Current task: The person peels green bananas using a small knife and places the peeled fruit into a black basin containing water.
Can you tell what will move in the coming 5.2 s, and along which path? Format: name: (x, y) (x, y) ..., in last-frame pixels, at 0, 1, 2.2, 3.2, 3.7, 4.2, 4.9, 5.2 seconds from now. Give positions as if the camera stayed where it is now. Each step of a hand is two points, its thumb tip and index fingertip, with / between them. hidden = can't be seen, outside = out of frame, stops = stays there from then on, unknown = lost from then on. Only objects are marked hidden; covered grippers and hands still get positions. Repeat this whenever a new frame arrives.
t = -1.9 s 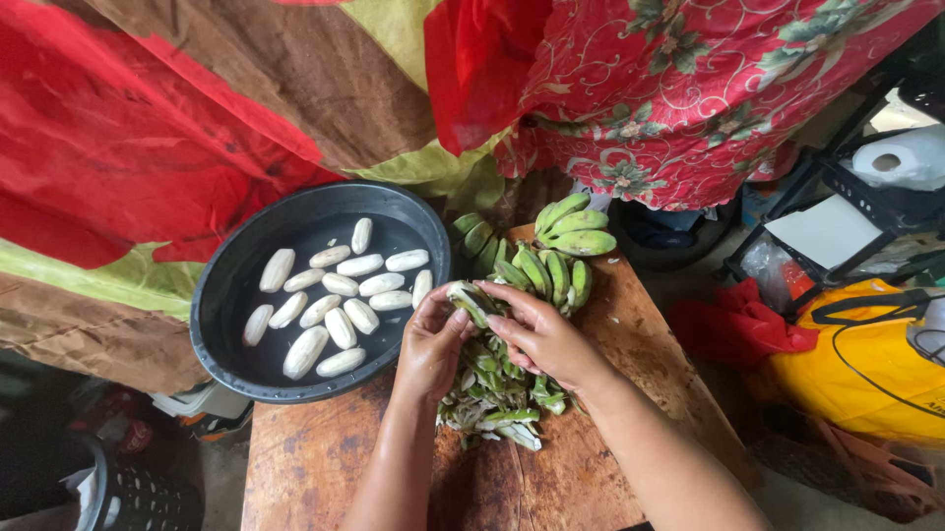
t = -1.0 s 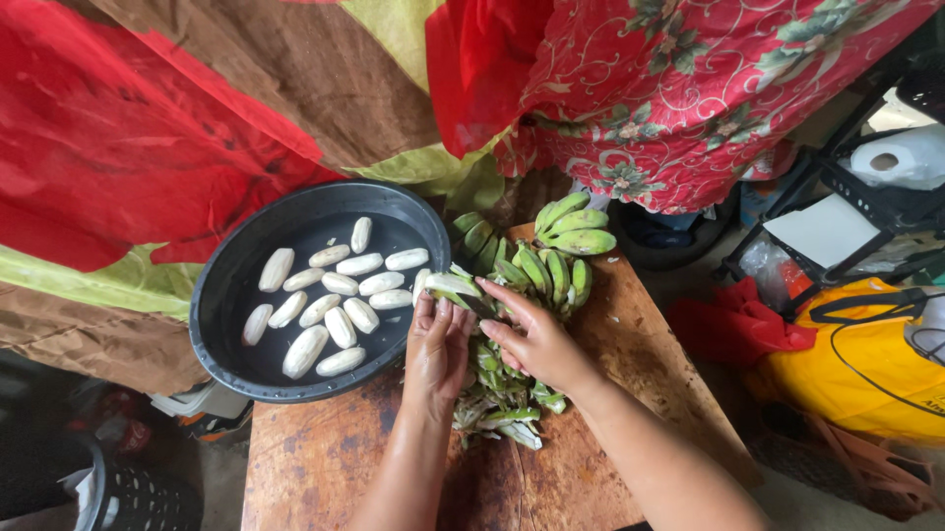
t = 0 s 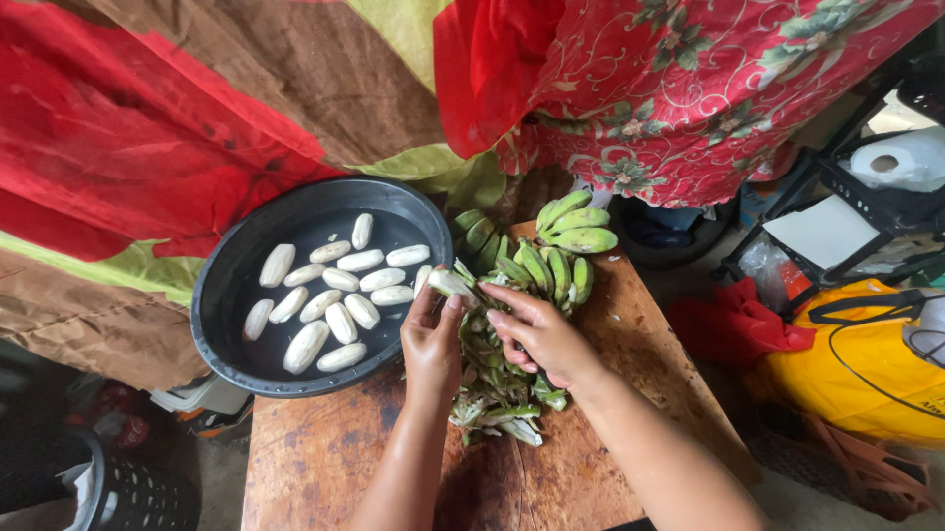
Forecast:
small dark-handled knife: (493, 304) (506, 307) (523, 330) (486, 312) (492, 311) (507, 302) stops
pale, mostly peeled banana: (452, 286) (473, 298) (477, 302) (447, 290) (452, 290) (463, 295) (466, 295) (470, 296)
left hand: (457, 297)/(444, 267) (472, 308)/(460, 281) (473, 314)/(469, 281) (443, 297)/(443, 286) (449, 297)/(444, 278) (460, 301)/(458, 272) stops
right hand: (495, 321)/(483, 290) (501, 317)/(486, 290) (509, 311)/(489, 284) (482, 333)/(475, 287) (488, 331)/(475, 287) (513, 304)/(498, 280) (489, 321)/(480, 288) (505, 315)/(489, 287)

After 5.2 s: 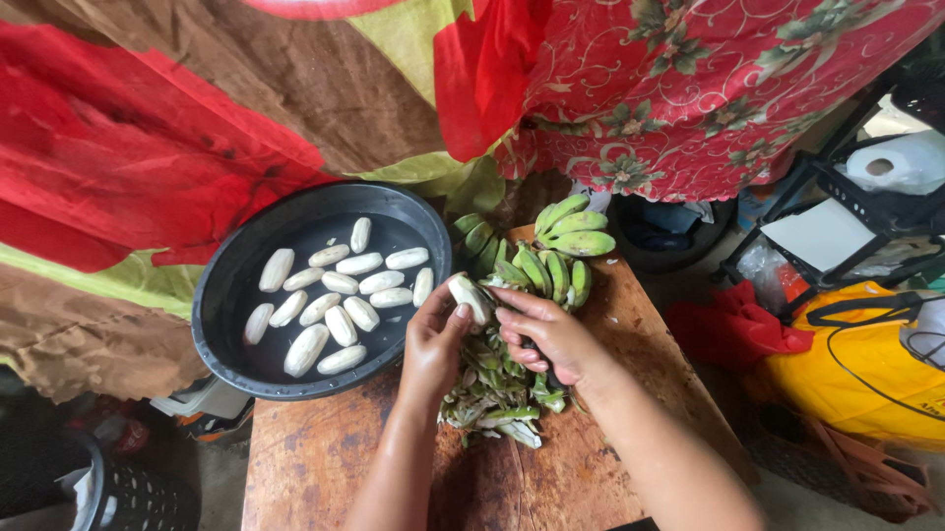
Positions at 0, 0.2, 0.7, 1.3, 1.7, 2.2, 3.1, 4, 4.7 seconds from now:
small dark-handled knife: (502, 310) (517, 331) (516, 329) (521, 330) (564, 296) (491, 313) (496, 308) stops
pale, mostly peeled banana: (470, 299) (465, 300) (470, 302) (466, 304) (413, 291) (461, 292) stops
left hand: (466, 307)/(463, 279) (459, 305)/(464, 279) (467, 309)/(467, 284) (460, 312)/(467, 284) (411, 304)/(404, 273) (460, 304)/(454, 282) (448, 305)/(442, 272) (450, 308)/(445, 274) (459, 303)/(450, 273)
right hand: (504, 318)/(488, 290) (504, 319)/(490, 294) (502, 322)/(486, 292) (516, 307)/(491, 297) (561, 268)/(546, 256) (489, 334)/(481, 283) (496, 333)/(490, 282) (498, 327)/(487, 294) (494, 326)/(482, 295)

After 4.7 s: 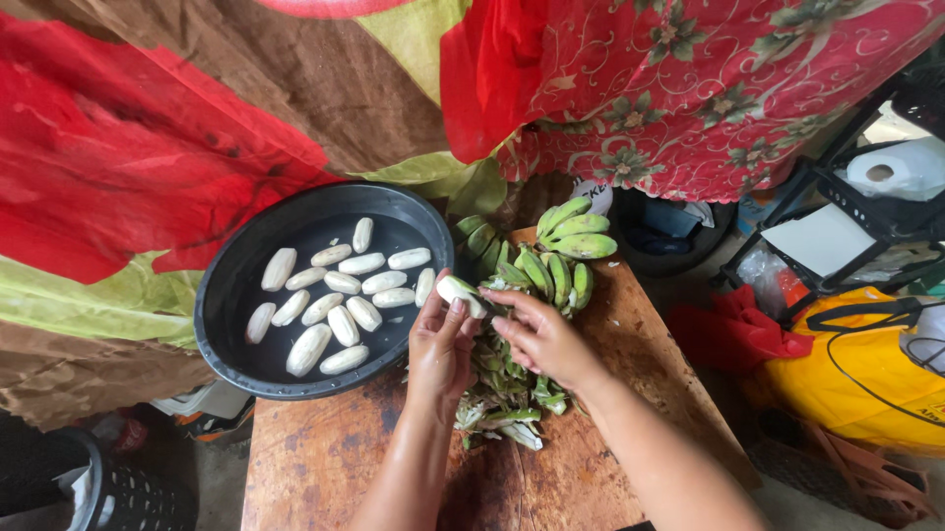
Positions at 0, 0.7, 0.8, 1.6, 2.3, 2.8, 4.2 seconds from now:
small dark-handled knife: (499, 308) (503, 307) (519, 323) (519, 326) (486, 321) (498, 312) (501, 316)
pale, mostly peeled banana: (461, 295) (469, 294) (472, 296) (479, 301) (455, 291) (459, 294) (467, 295)
left hand: (460, 303)/(451, 272) (470, 306)/(461, 285) (470, 306)/(463, 283) (477, 312)/(477, 282) (446, 302)/(451, 288) (453, 302)/(450, 285) (470, 306)/(461, 279)
right hand: (495, 326)/(483, 295) (498, 322)/(487, 295) (508, 316)/(492, 294) (520, 307)/(496, 290) (482, 339)/(479, 293) (496, 332)/(485, 295) (495, 330)/(486, 297)

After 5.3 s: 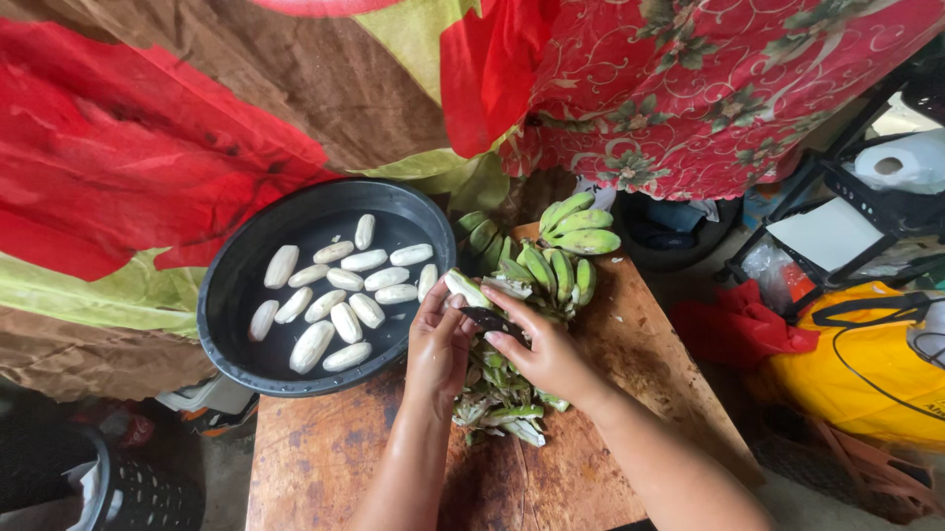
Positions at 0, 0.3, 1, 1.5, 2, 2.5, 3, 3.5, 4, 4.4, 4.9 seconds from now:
small dark-handled knife: (495, 323) (493, 318) (505, 299) (522, 289) (505, 303) (491, 310) (516, 303) (512, 301) (531, 297) (609, 300) (600, 267)
pale, mostly peeled banana: (465, 291) (464, 289) (481, 301) (491, 305) (462, 290) (463, 288) (473, 299) (481, 308) (430, 318) (388, 326) (388, 326)
bunch of green bananas: (545, 271) (545, 271) (545, 271) (545, 271) (545, 271) (545, 271) (545, 271) (545, 271) (545, 271) (545, 271) (573, 269)
left hand: (458, 299)/(456, 277) (458, 301)/(452, 280) (472, 308)/(474, 276) (482, 313)/(486, 280) (455, 301)/(449, 265) (460, 303)/(449, 274) (466, 308)/(471, 274) (473, 317)/(484, 291) (419, 304)/(424, 278) (478, 272)/(477, 244) (560, 281)/(579, 250)
right hand: (488, 337)/(481, 285) (491, 333)/(486, 291) (508, 318)/(496, 281) (518, 301)/(508, 264) (506, 326)/(500, 278) (487, 333)/(488, 285) (514, 321)/(502, 283) (512, 324)/(496, 295) (526, 307)/(510, 286) (601, 261)/(578, 247) (577, 268)/(592, 257)

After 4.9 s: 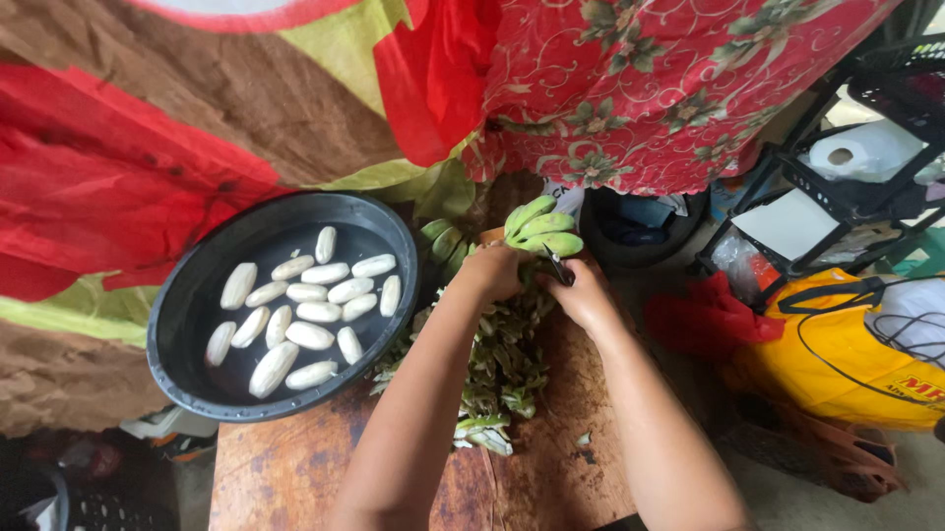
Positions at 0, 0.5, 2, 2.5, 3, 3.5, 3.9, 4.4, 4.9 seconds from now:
small dark-handled knife: (560, 270) (595, 288) (462, 308) (456, 331) (483, 342) (460, 320) (442, 343) (445, 333) (450, 330)
single green banana: (551, 282) (565, 281) (389, 316) (407, 334) (434, 339) (397, 323) (412, 307) (421, 307) (426, 305)
bunch of green bananas: (532, 274) (522, 274) (495, 279) stops
left hand: (519, 287)/(537, 255) (514, 293)/(521, 247) (403, 322)/(386, 302) (421, 339)/(404, 320) (443, 348)/(420, 331) (386, 322)/(390, 303) (403, 311)/(420, 305) (414, 307)/(429, 307) (418, 308)/(427, 312)
right hand: (536, 273)/(552, 261) (558, 273)/(567, 270) (460, 332)/(456, 291) (445, 342)/(439, 318) (463, 316)/(455, 312) (465, 341)/(453, 302) (433, 361)/(443, 300) (442, 347)/(443, 296) (446, 342)/(445, 304)

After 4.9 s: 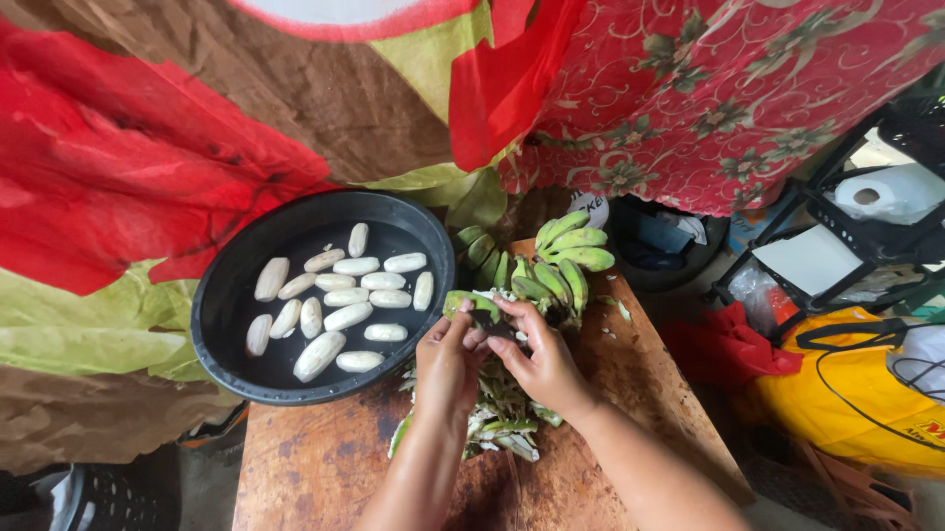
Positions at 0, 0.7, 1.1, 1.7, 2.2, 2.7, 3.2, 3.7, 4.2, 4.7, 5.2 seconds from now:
small dark-handled knife: (501, 330) (494, 326) (491, 324) (495, 326) (512, 348) (512, 346) (518, 350) (518, 340) (543, 312) (499, 326) (516, 332)
single green banana: (471, 305) (451, 301) (454, 303) (460, 306) (462, 309) (469, 312) (467, 315) (476, 313) (449, 309) (460, 304) (464, 308)
left hand: (463, 307)/(471, 313) (442, 306)/(449, 292) (449, 308)/(457, 297) (461, 311)/(465, 297) (453, 310)/(460, 293) (472, 318)/(465, 298) (462, 317)/(466, 298) (477, 321)/(468, 299) (441, 317)/(452, 296) (451, 311)/(460, 297) (458, 316)/(462, 294)
right hand: (496, 342)/(499, 305) (487, 347)/(474, 302) (486, 342)/(478, 304) (490, 340)/(479, 306) (502, 335)/(484, 305) (500, 332)/(487, 304) (509, 332)/(484, 305) (508, 320)/(490, 297) (537, 298)/(529, 270) (493, 349)/(483, 300) (510, 327)/(491, 306)

